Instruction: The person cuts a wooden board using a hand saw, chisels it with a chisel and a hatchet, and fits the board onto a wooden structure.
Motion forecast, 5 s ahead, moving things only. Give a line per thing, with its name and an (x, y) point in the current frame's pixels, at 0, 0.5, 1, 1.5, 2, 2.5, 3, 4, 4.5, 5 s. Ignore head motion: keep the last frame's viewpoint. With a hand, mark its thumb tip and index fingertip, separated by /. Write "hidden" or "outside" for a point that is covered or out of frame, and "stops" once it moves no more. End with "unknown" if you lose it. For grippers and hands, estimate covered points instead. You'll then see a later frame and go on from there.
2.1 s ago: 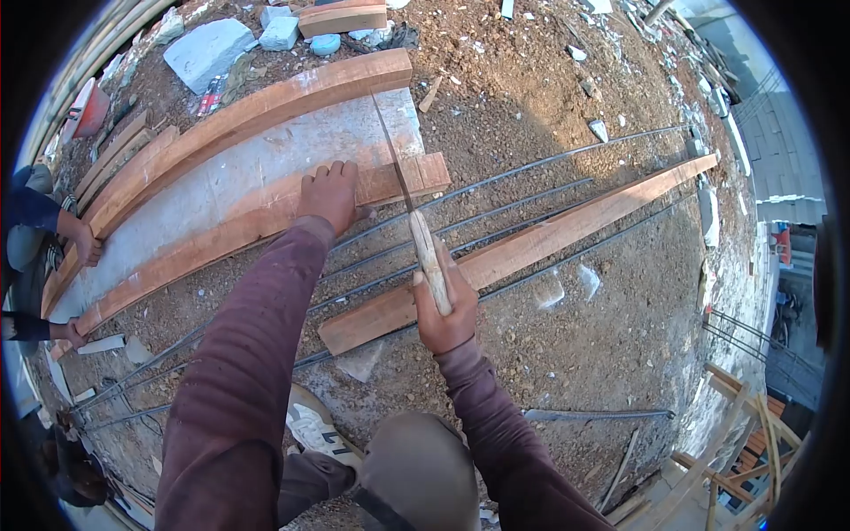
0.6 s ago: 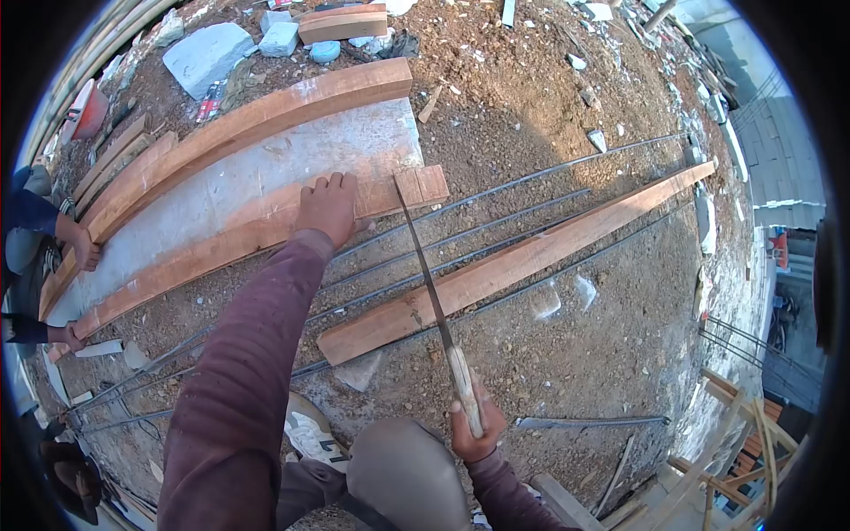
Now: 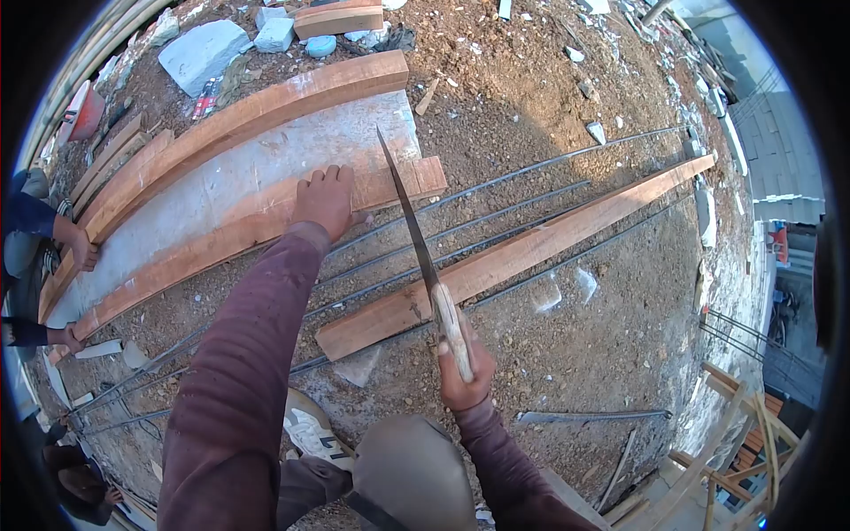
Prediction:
hand saw with pale wooden handle: (424, 259) (420, 255) (432, 236) (414, 234) (422, 273) (430, 286) (411, 215) (410, 216) (434, 292) (411, 217)
long reddish wooden beam: (531, 247) (531, 247) (565, 255) (593, 302) stops
left hand: (367, 218)/(345, 177) (368, 219)/(345, 177) (363, 355)/(341, 311) (389, 336)/(378, 313) (358, 194)/(333, 184) (360, 209)/(330, 179) (356, 217)/(330, 184) stops
right hand: (447, 344)/(458, 310) (440, 340)/(451, 306) (447, 303)/(456, 273) (429, 314)/(441, 281) (434, 359)/(450, 325) (449, 366)/(458, 332) (433, 299)/(442, 266) (429, 301)/(439, 268) (445, 360)/(460, 330) (429, 308)/(437, 275)

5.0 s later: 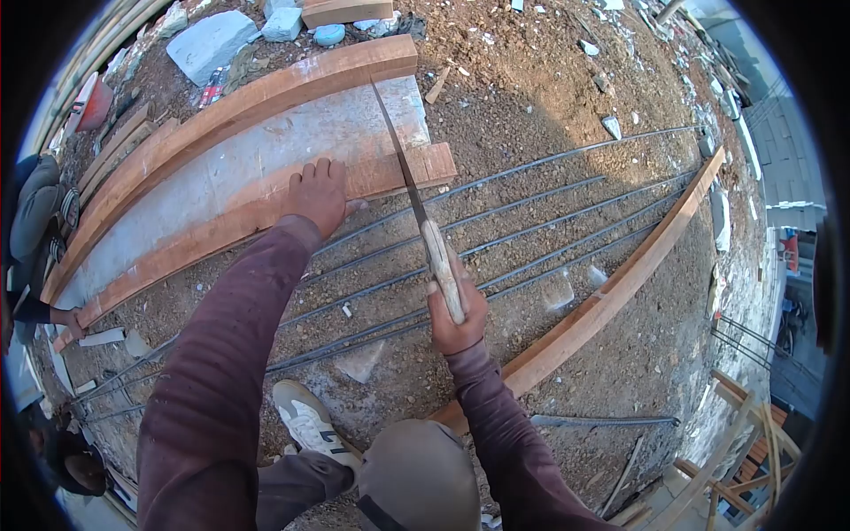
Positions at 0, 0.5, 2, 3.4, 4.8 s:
hand saw with pale wooden handle: (417, 206) (442, 283) (431, 251) (444, 287) (437, 268)
right hand: (434, 302)/(444, 268) (456, 357)/(471, 322) (450, 341)/(461, 307) (462, 367)/(474, 331) (449, 354)/(465, 317)

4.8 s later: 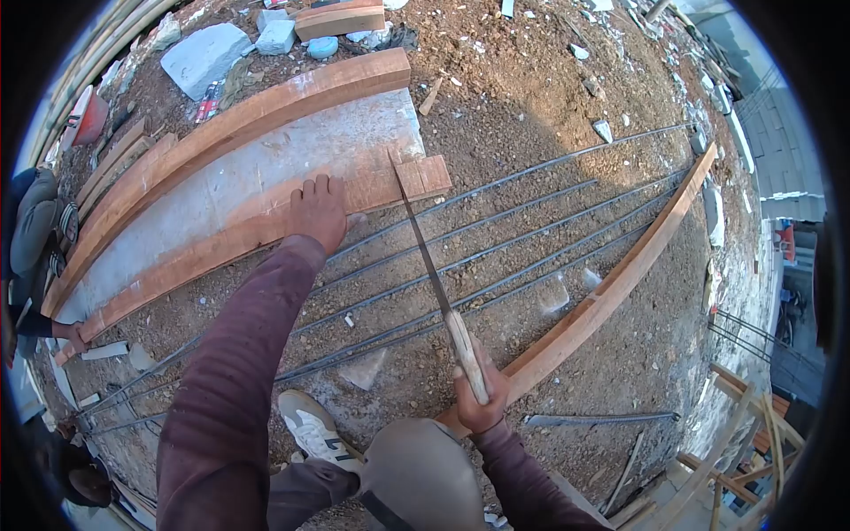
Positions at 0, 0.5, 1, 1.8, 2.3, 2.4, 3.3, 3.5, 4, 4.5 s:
hand saw with pale wooden handle: (436, 279) (416, 224) (440, 290) (418, 232) (436, 276) (445, 293) (420, 225) (442, 284) (436, 269) (431, 270)
right hand: (450, 360)/(463, 324) (436, 304)/(444, 272) (453, 357)/(465, 327) (442, 317)/(452, 284) (458, 358)/(469, 325) (459, 363)/(469, 333) (436, 290)/(448, 256) (466, 365)/(476, 330) (465, 348)/(473, 318) (451, 349)/(460, 317)

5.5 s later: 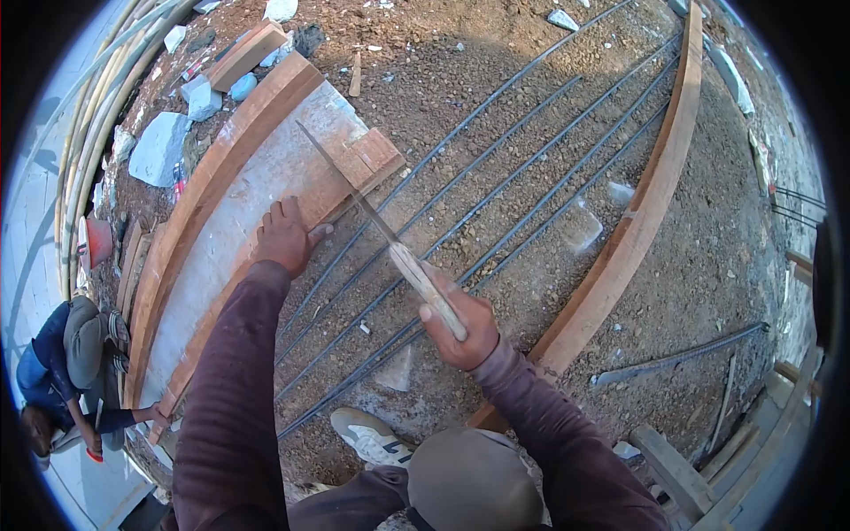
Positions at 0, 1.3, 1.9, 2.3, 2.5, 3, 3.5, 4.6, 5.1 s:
hand saw with pale wooden handle: (385, 232) (421, 262) (391, 229) (397, 247) (381, 225) (367, 233) (362, 226) (367, 209) (405, 241)
left hand: (327, 236)/(293, 213) (326, 229)/(290, 207) (327, 228)/(292, 204) (327, 232)/(292, 206) (333, 235)/(298, 212) (328, 231)/(296, 207) (312, 221)/(301, 206) (305, 224)/(297, 209) (324, 234)/(296, 207)
right hand: (429, 313)/(430, 271) (470, 350)/(473, 307) (443, 309)/(442, 271) (443, 342)/(445, 292) (430, 312)/(431, 273) (423, 325)/(426, 277) (418, 311)/(433, 322) (444, 304)/(456, 302) (427, 298)/(452, 303)

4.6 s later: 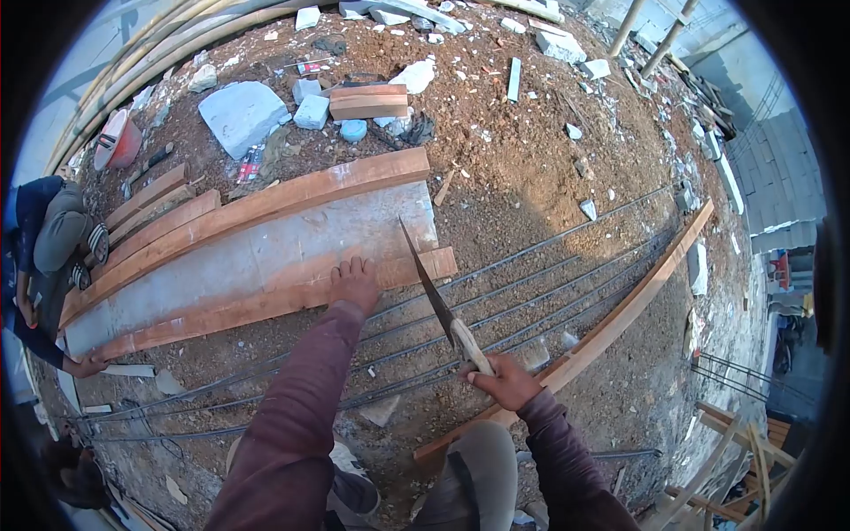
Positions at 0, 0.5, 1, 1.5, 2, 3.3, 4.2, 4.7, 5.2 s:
hand saw with pale wooden handle: (442, 308) (431, 327) (428, 301) (429, 309) (432, 290) (430, 306) (504, 346) (504, 343) (505, 336)
left hand: (369, 283)/(367, 268) (378, 295)/(367, 266) (373, 292)/(362, 261) (381, 293)/(369, 267) (373, 276)/(371, 263) (371, 287)/(365, 265) (377, 303)/(368, 261) (295, 234)/(252, 217) (243, 320)/(223, 309)
right hand: (471, 378)/(472, 379) (440, 369)/(447, 376) (452, 369)/(461, 371) (445, 390)/(460, 384) (426, 324)/(442, 321) (432, 329)/(441, 332) (518, 352)/(517, 364) (524, 358)/(537, 347) (436, 426)/(438, 418)

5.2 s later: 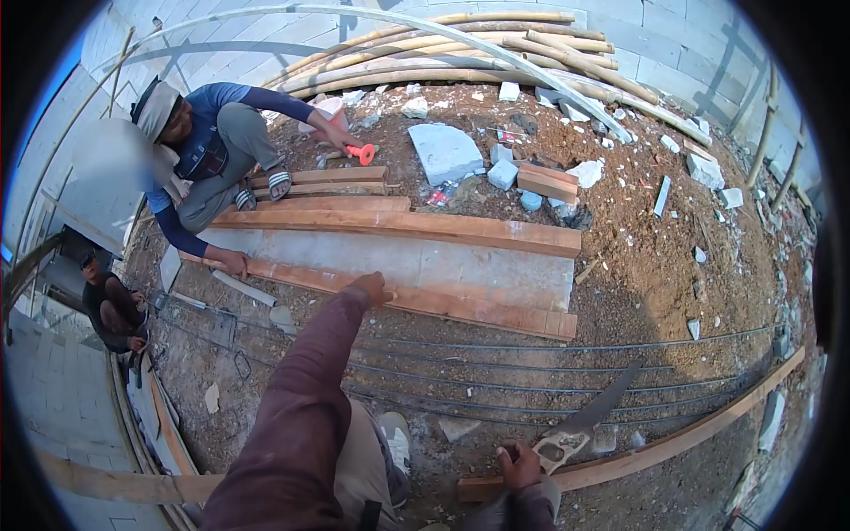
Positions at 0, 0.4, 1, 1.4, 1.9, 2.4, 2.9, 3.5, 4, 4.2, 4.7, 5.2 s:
hatchet with black-wrapped handle: (339, 154) (339, 154) (339, 154) (265, 198) (466, 352) (557, 433) (585, 407) (648, 402) (623, 407) (576, 384) (556, 377) (598, 412)
left hand: (394, 297)/(380, 283) (426, 294)/(416, 281) (358, 210)/(348, 215) (299, 183)/(308, 184) (462, 415)/(448, 406) (468, 330)/(469, 287) (461, 324)/(456, 293) (461, 322)/(457, 292) (455, 325)/(453, 294) stops
right hand: (500, 450)/(504, 446) (503, 446)/(507, 445) (508, 443)/(506, 443) (504, 441)/(505, 442) (538, 414)/(564, 383) (597, 439)/(583, 444) (602, 403)/(601, 405) (655, 380)/(650, 384) (636, 381)/(631, 384) (597, 379)/(595, 383) (583, 376)/(584, 376) (607, 395)/(603, 398)

